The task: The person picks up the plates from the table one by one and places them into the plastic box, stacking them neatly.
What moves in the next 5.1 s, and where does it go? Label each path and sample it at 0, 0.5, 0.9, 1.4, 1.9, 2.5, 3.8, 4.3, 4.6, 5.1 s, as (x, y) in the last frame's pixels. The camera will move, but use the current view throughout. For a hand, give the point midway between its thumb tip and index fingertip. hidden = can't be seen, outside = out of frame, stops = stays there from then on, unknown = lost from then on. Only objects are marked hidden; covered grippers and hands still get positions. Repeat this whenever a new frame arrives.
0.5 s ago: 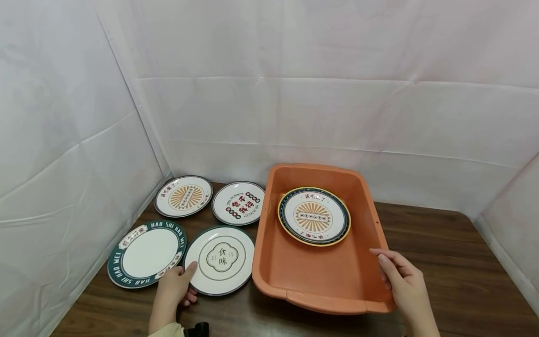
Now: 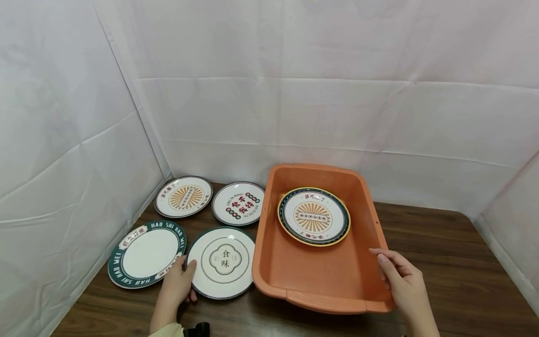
white plate with flower outline emblem: (224, 261) (218, 260) (214, 257) (209, 250) (219, 245) (267, 251) (321, 262) (324, 235) (324, 214) (326, 185)
left hand: (197, 256) (191, 247) (185, 245) (177, 244) (183, 237) (228, 232) (283, 239) (285, 213) (286, 193) (290, 169)

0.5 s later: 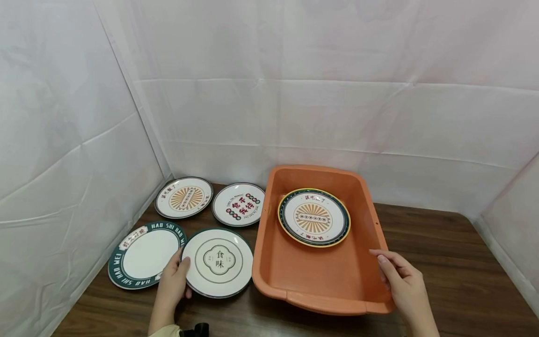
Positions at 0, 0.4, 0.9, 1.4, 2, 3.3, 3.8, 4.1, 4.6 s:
white plate with flower outline emblem: (218, 261) (214, 258) (209, 251) (219, 246) (267, 252) (321, 263) (325, 237) (325, 215) (326, 186)
left hand: (191, 248) (185, 245) (177, 244) (184, 237) (228, 232) (283, 240) (285, 214) (286, 194) (291, 170)

